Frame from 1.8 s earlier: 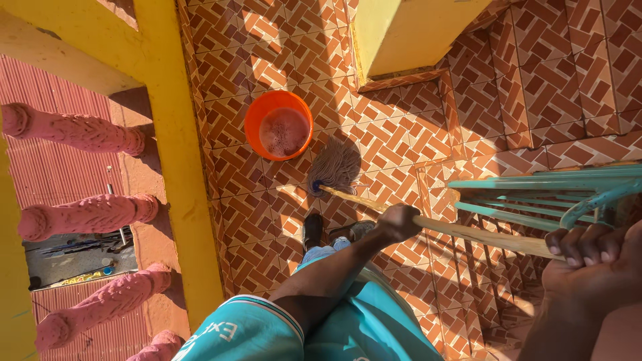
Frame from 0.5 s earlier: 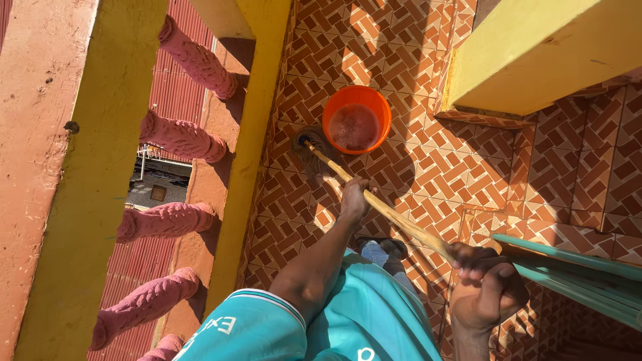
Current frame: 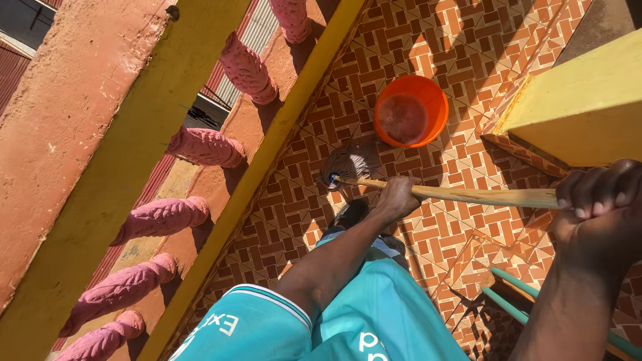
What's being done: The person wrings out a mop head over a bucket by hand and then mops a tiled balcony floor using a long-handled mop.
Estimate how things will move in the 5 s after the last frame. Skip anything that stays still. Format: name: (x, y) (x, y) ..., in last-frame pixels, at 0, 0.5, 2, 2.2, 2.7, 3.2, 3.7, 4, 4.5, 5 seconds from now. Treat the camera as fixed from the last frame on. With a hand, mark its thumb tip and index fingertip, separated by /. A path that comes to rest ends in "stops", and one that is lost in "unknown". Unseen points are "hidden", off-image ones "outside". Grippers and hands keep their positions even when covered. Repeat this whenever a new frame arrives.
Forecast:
string mop with wooden handle: (383, 186) (348, 158) (380, 155) (407, 170) (417, 156) (407, 103) (417, 75) (434, 55) (511, 74) (520, 67)
left hand: (424, 197)/(421, 190) (382, 167)/(377, 173) (406, 160)/(389, 160) (437, 170)/(414, 184) (413, 157)/(407, 167) (402, 114)/(397, 117) (405, 89)/(407, 91) (438, 110)/(424, 85) (530, 126)/(501, 137) (516, 114)/(490, 117)
right hand: outside/(614, 215) (507, 249)/(480, 283) (501, 190)/(489, 235) (593, 171)/(570, 230) (514, 197)/(507, 220) (479, 157)/(475, 177) (421, 126)/(438, 144) (455, 105)/(466, 126) outside (544, 76)/(527, 105)

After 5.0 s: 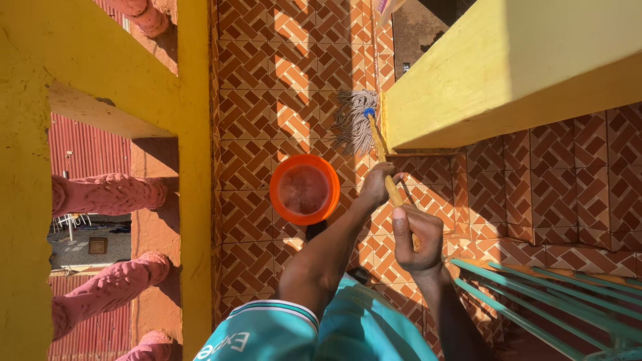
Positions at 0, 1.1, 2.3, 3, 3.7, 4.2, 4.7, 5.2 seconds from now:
string mop with wooden handle: (382, 158) (398, 186) (457, 181) (444, 185) (389, 205) (378, 203) (376, 216) (373, 205)
left hand: (406, 176)/(388, 183) (424, 195)/(408, 205) (390, 188)/(401, 201) (438, 179)/(433, 175) (360, 203)/(362, 199) (343, 202)/(351, 206) (347, 207)/(351, 206) (345, 188)/(346, 188)
right hand: (398, 209)/(401, 232) (529, 247)/(508, 278) (506, 168)/(486, 189) outside (392, 193)/(385, 193) (384, 198)/(381, 202) (372, 216)/(372, 211) (418, 219)/(412, 213)

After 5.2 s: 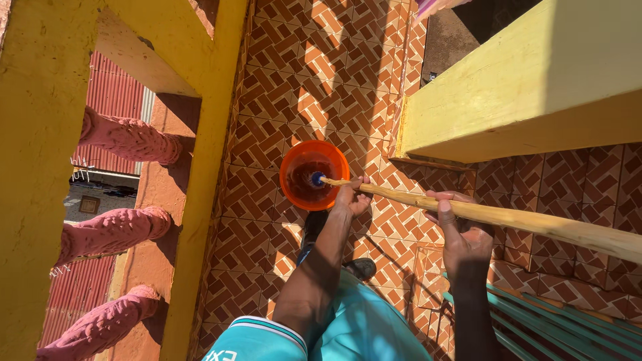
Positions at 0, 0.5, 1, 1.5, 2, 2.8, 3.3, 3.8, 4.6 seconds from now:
string mop with wooden handle: (386, 194) (378, 223) (360, 215) (364, 218) (354, 226) (383, 237) (381, 240) (359, 227) (353, 228)
left hand: (357, 178)/(357, 179) (393, 231)/(400, 230) (349, 210)/(358, 219) (346, 187)/(357, 191) (352, 234)/(369, 241) (337, 208)/(374, 218) (367, 168)/(394, 159) (377, 180)/(368, 183) (365, 187)/(357, 188)
right hand: (440, 204)/(433, 199) (352, 194)/(365, 198) (363, 223)/(362, 236) (387, 206)/(378, 221) (349, 155)/(319, 171) (389, 191)/(358, 195) (401, 225)/(359, 220) (350, 207)/(347, 208) (341, 219)/(343, 214)

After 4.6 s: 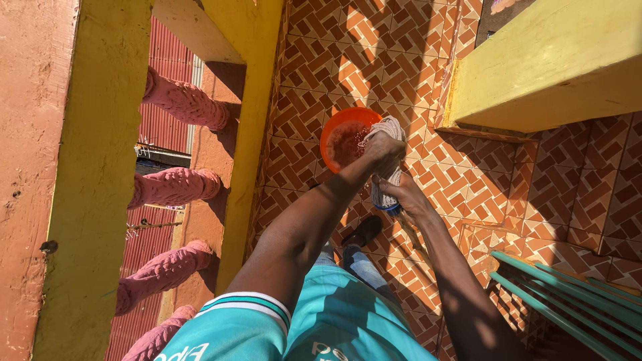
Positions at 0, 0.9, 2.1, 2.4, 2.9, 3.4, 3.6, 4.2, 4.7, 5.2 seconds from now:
string mop with wooden handle: (387, 196) (408, 192) (380, 176) (375, 181) (372, 187) (369, 200) (378, 210) (388, 217) (389, 219) (365, 214)
left hand: (400, 154)/(391, 156) (383, 133)/(427, 118) (401, 149)/(393, 153) (397, 151)/(388, 154) (395, 152)/(381, 157) (384, 180)/(382, 178) (397, 200)/(386, 198) (352, 168)/(371, 181) (416, 128)/(421, 139) (377, 157)/(378, 149)
right hand: (377, 183)/(378, 180) (400, 185)/(389, 183) (371, 169)/(369, 179) (375, 171)/(378, 178) (371, 173)/(369, 183) (396, 183)/(378, 183) (403, 172)/(375, 180) (427, 178)/(382, 169) (400, 181)/(377, 186) (361, 178)/(359, 175)

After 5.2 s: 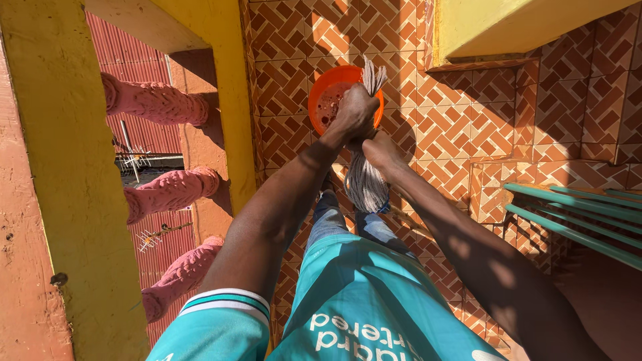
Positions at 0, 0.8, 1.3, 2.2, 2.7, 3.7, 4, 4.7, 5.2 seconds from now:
string mop with wooden handle: (366, 178) (366, 181) (399, 172) (397, 177) (372, 173) (408, 168) (417, 172) (424, 180) (383, 173)
left hand: (366, 117)/(365, 109) (379, 115)/(357, 107) (373, 85)/(383, 86) (390, 62)/(396, 79) (368, 80)/(367, 89) (363, 81)/(394, 84) (353, 81)/(414, 64) (400, 52)/(410, 67) (351, 91)/(359, 100)
right hand: (354, 143)/(351, 140) (360, 155)/(358, 160) (401, 136)/(378, 128) (383, 156)/(387, 133) (362, 142)/(378, 129) (410, 155)/(398, 156) (425, 159)/(394, 155) (417, 159)/(399, 164) (379, 162)/(396, 124)

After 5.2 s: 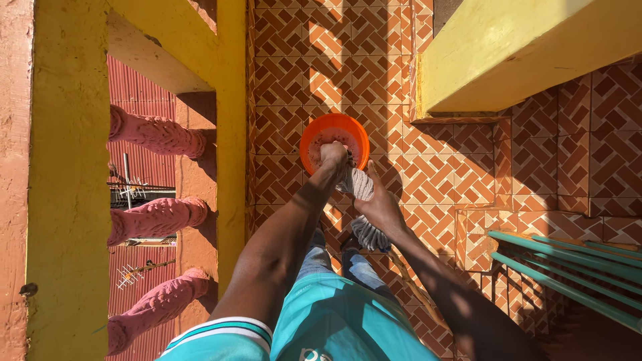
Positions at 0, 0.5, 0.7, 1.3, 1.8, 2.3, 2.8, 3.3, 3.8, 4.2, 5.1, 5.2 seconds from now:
string mop with wooden handle: (366, 216) (377, 212) (386, 207) (400, 213) (459, 190) (419, 211) (381, 211) (369, 219) (363, 217) (371, 215) (383, 215) (380, 218)
left hand: (340, 138)/(347, 146) (314, 136)/(335, 145) (326, 179)/(348, 193) (357, 174)/(370, 177) (332, 180)/(348, 183) (369, 191)/(386, 194) (371, 146)/(378, 145) (373, 162)/(370, 167) (373, 165)/(367, 170) (378, 156)/(369, 165) (353, 151)/(390, 159) (341, 150)/(398, 149)
right hand: (359, 206)/(378, 170) (366, 204)/(367, 202) (372, 197)/(393, 159) (388, 196)/(385, 189) (474, 160)/(472, 159) (422, 185)/(410, 183) (378, 193)/(364, 197) (353, 198)/(356, 198) (351, 198)/(358, 198) (350, 202)/(374, 184) (389, 191)/(366, 184) (396, 193)/(365, 187)

